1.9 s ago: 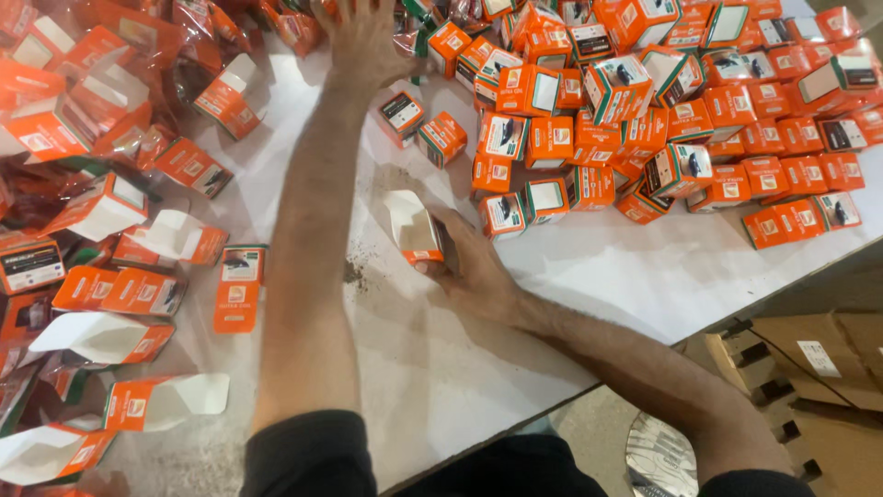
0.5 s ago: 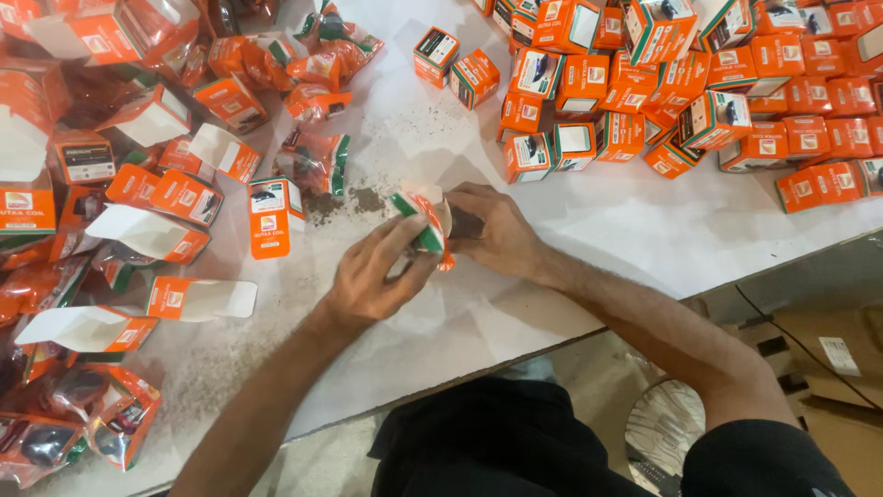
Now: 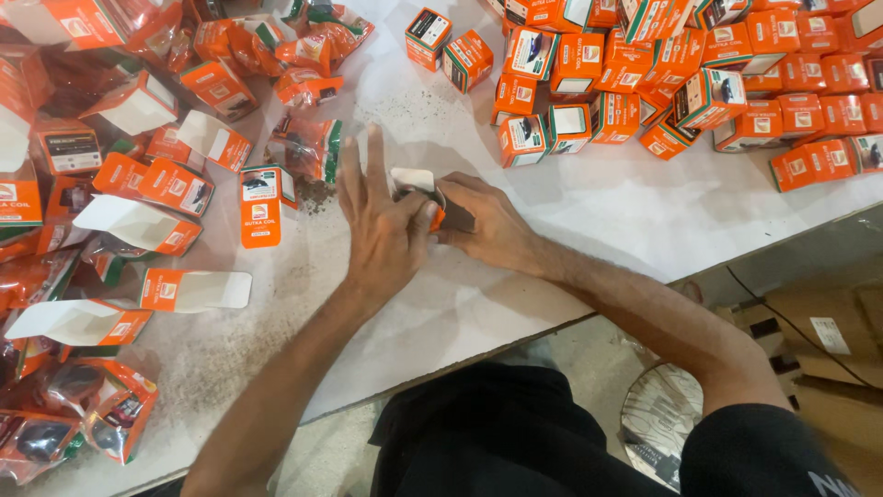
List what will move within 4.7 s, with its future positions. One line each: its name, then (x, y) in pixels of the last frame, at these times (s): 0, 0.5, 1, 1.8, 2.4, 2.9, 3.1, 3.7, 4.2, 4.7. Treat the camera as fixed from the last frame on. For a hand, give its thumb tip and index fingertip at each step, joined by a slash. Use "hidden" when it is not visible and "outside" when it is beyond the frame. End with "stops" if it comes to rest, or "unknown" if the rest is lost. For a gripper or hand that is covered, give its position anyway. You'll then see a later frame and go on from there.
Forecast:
small orange carton: (419, 202) (409, 199) (411, 209) (417, 201) (568, 89) stops
small orange carton: (263, 206) (263, 206) (263, 206) (263, 206) (414, 195) (430, 205) (408, 192) (404, 196) stops
orange and green plastic packet: (418, 210) (401, 203) hidden hidden hidden hidden hidden hidden hidden hidden
orange and green plastic packet: (306, 148) (306, 148) (306, 148) (306, 148) (319, 152) (399, 201) (411, 209) (407, 205) (388, 199) hidden
left hand: (428, 213)/(424, 201) (415, 199)/(414, 178) (408, 204)/(410, 190) (398, 247)/(391, 212) (316, 181)/(330, 147) (380, 223)/(377, 208) (404, 228)/(407, 192) (411, 203)/(395, 177) (399, 203)/(391, 177) (397, 189)/(397, 177)
right hand: (434, 241)/(424, 190) (433, 237)/(427, 187) (435, 239)/(431, 209) (443, 214)/(434, 191) (423, 227)/(422, 172) (421, 233)/(418, 187) (422, 236)/(418, 185) (419, 232)/(417, 180) (426, 229)/(408, 184) (430, 229)/(411, 193)

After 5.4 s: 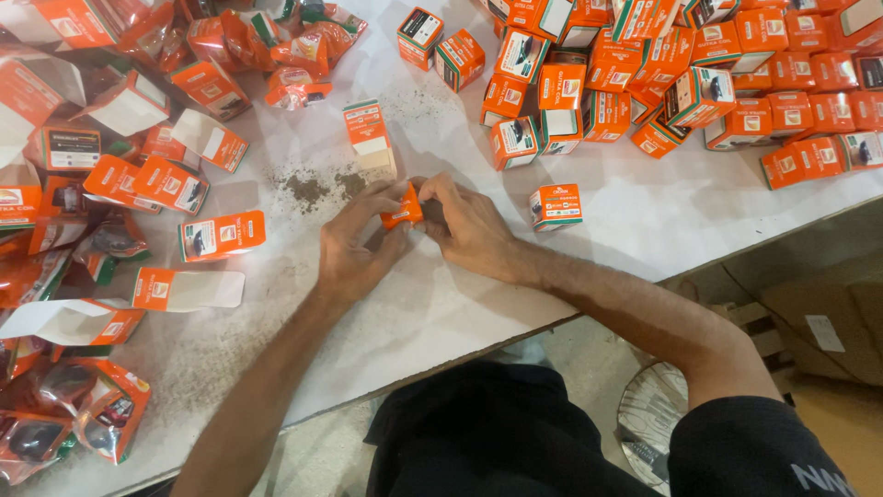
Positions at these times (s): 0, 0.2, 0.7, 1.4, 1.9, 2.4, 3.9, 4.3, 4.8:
small orange carton: (402, 207) (402, 209) (408, 214) (396, 202) (475, 95) (556, 113) stops
small orange carton: (368, 135) (368, 135) (368, 135) (368, 135) (368, 135) (447, 134) (422, 180) (411, 181) (415, 182)
orange and green plastic packet: (295, 88) (295, 88) (295, 88) (295, 88) (295, 88) (295, 88) (426, 193) (405, 190) hidden
left hand: (406, 231)/(397, 205) (402, 227)/(398, 213) (402, 243)/(397, 231) (376, 236)/(388, 218) (355, 206)/(365, 165) (413, 153)/(411, 134) (419, 184)/(414, 171) (410, 182)/(411, 168) (403, 184)/(404, 166)
right hand: (420, 226)/(428, 194) (419, 227)/(419, 190) (421, 229)/(412, 187) (410, 238)/(400, 213) (451, 155)/(451, 120) (424, 178)/(452, 110) (426, 226)/(427, 178) (425, 219)/(422, 169) (428, 217)/(423, 178)

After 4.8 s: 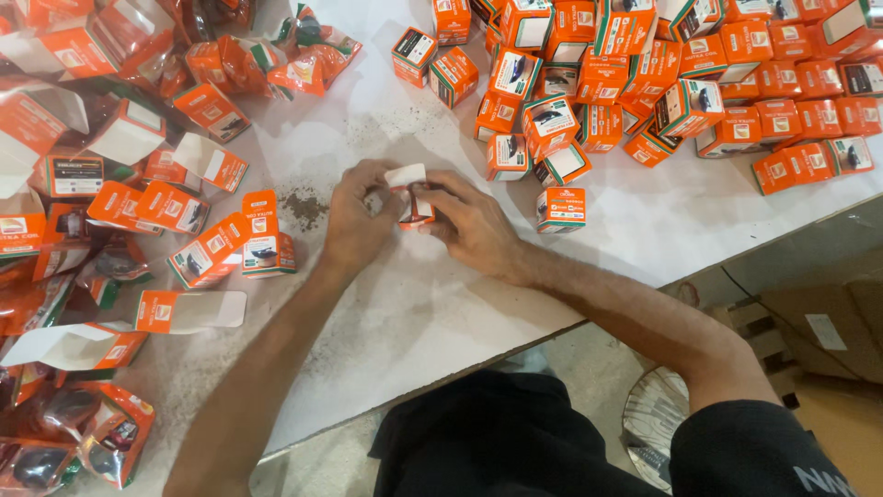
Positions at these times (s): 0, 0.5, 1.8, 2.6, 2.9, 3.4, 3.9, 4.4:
small orange carton: (413, 197) (417, 205) (556, 76) stops
small orange carton: (265, 236) (265, 236) (407, 202) (402, 210) (394, 192) (399, 200) (393, 204) (399, 212)
orange and green plastic packet: (297, 75) (297, 75) (297, 75) (277, 76) (400, 213) (404, 209) (386, 207) hidden
left hand: (401, 198)/(402, 180) (420, 218)/(411, 204) (370, 179)/(370, 167) (308, 99)/(272, 65) (404, 237)/(392, 201) (404, 206)/(395, 196) (393, 205)/(395, 188) (393, 219)/(395, 193)
right hand: (426, 229)/(420, 191) (424, 227)/(428, 188) (402, 235)/(409, 151) (415, 241)/(408, 192) (410, 237)/(406, 196) (414, 238)/(410, 189) (416, 236)/(403, 196) (416, 232)/(416, 199)

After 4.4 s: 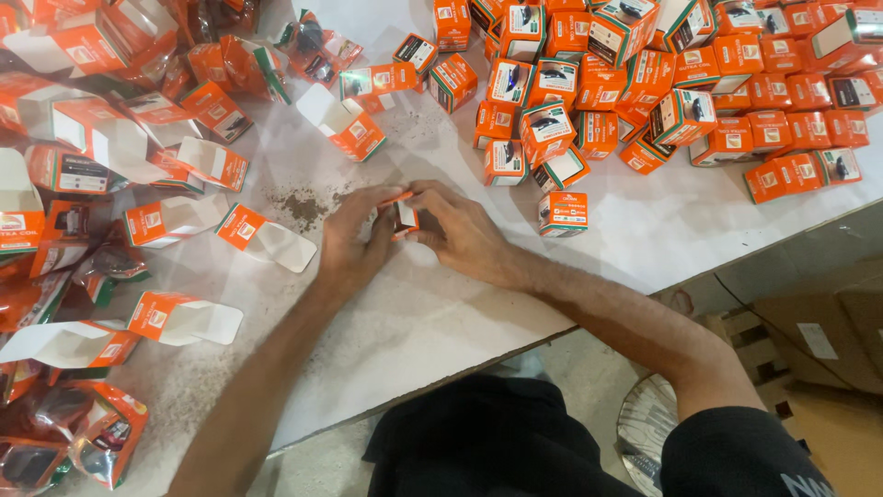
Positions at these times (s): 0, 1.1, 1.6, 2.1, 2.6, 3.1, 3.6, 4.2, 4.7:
small orange carton: (348, 127) (378, 143) (403, 195) (408, 200) (402, 207) (393, 205) (397, 214) (398, 211) (469, 45)
small orange carton: (375, 84) (375, 84) (375, 84) (375, 84) (375, 84) (375, 84) (375, 84) (375, 84) (404, 115)
orange and green plastic packet: (322, 51) (322, 51) (333, 48) (363, 221) (405, 210) (385, 207) hidden hidden hidden
left hand: (391, 222)/(394, 196) (377, 181)/(376, 128) (336, 58)/(333, 34) (357, 208)/(352, 186) (410, 216)/(401, 203) (391, 211)/(389, 201) (394, 217)/(391, 197) (390, 244)/(393, 225) (422, 152)/(394, 96)
right hand: (414, 236)/(414, 202) (414, 192)/(427, 132) (415, 227)/(420, 172) (416, 236)/(415, 186) (414, 239)/(409, 196) (418, 236)/(401, 195) (415, 237)/(411, 200) (414, 238)/(402, 224) (433, 180)/(459, 122)

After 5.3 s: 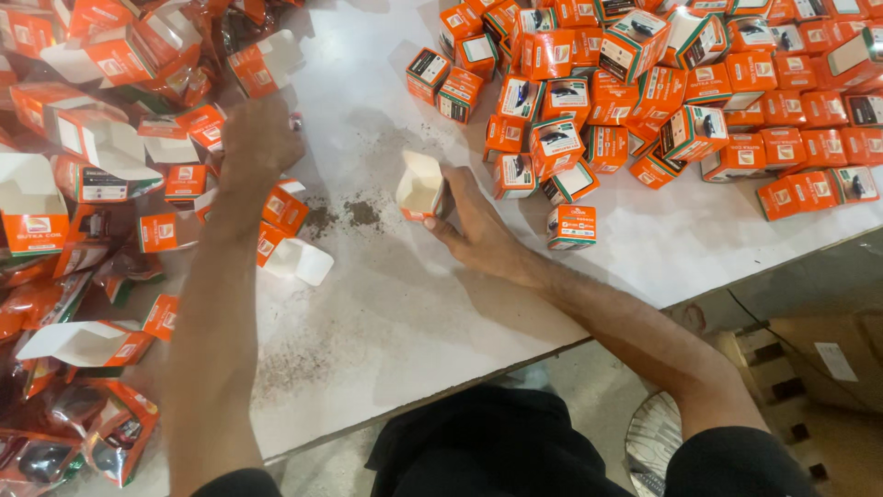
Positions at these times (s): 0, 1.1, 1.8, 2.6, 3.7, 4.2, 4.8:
small orange carton: (421, 189) (413, 210) (411, 202) (404, 211) (413, 212) (493, 56) hidden
small orange carton: (283, 208) (283, 208) (283, 208) (283, 208) (283, 208) (354, 208) (396, 184)
orange and green plastic packet: (286, 127) (400, 200) (418, 209) (405, 215) hidden hidden hidden
left hand: (310, 127)/(286, 108) (398, 224)/(402, 194) (409, 215)/(412, 203) (387, 207)/(401, 203) (410, 250)/(414, 229) (369, 208)/(352, 178) (198, 19)/(102, 0)
right hand: (424, 219)/(434, 163) (421, 236)/(423, 189) (424, 234)/(426, 184) (431, 239)/(414, 197) (436, 241)/(427, 225) (417, 228)/(404, 173) (435, 236)/(429, 188)

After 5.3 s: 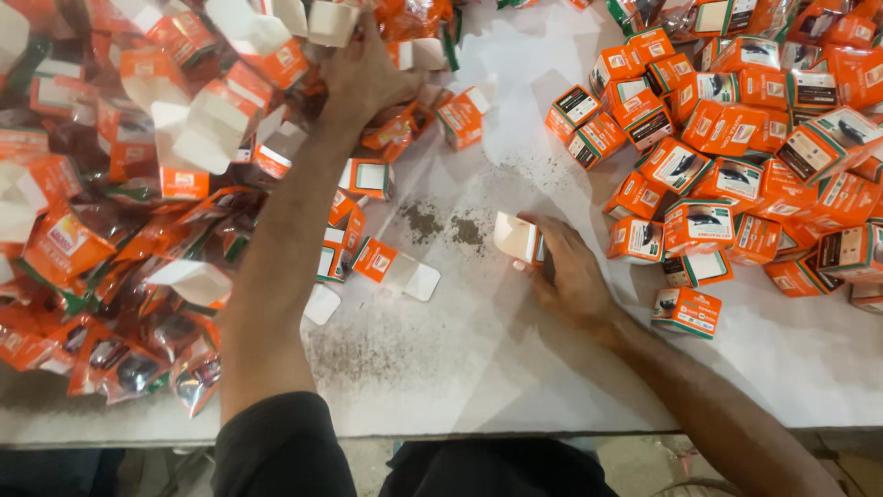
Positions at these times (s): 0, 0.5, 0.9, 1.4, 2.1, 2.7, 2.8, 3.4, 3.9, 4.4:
small orange carton: (520, 239) (511, 258) (448, 163) (555, 32) (485, 199) (517, 237) (508, 242) (503, 260) (496, 264) (491, 268)
orange and green plastic packet: hidden hidden hidden hidden hidden hidden hidden (450, 185) (507, 278) (490, 273)
bunch of open orange cartons and packets: (359, 221) (359, 221) (387, 165) (438, 104) (474, 79) stops
left hand: (435, 69)/outside (360, 288)/(256, 236) (392, 153)/(343, 141) (344, 5)/(330, 2) (400, 119)/(384, 96) (415, 133)/(413, 76) (420, 103)/(428, 49) (451, 206)/(445, 186) (497, 295)/(499, 266) (484, 272)/(489, 255)
right hand: (521, 261)/(528, 218) (502, 290)/(511, 240) (429, 177)/(470, 136) (534, 32)/outside (477, 234)/(495, 175) (505, 268)/(515, 229) (500, 272)/(509, 232) (501, 289)/(516, 241) (504, 292)/(501, 252) (494, 303)/(501, 253)

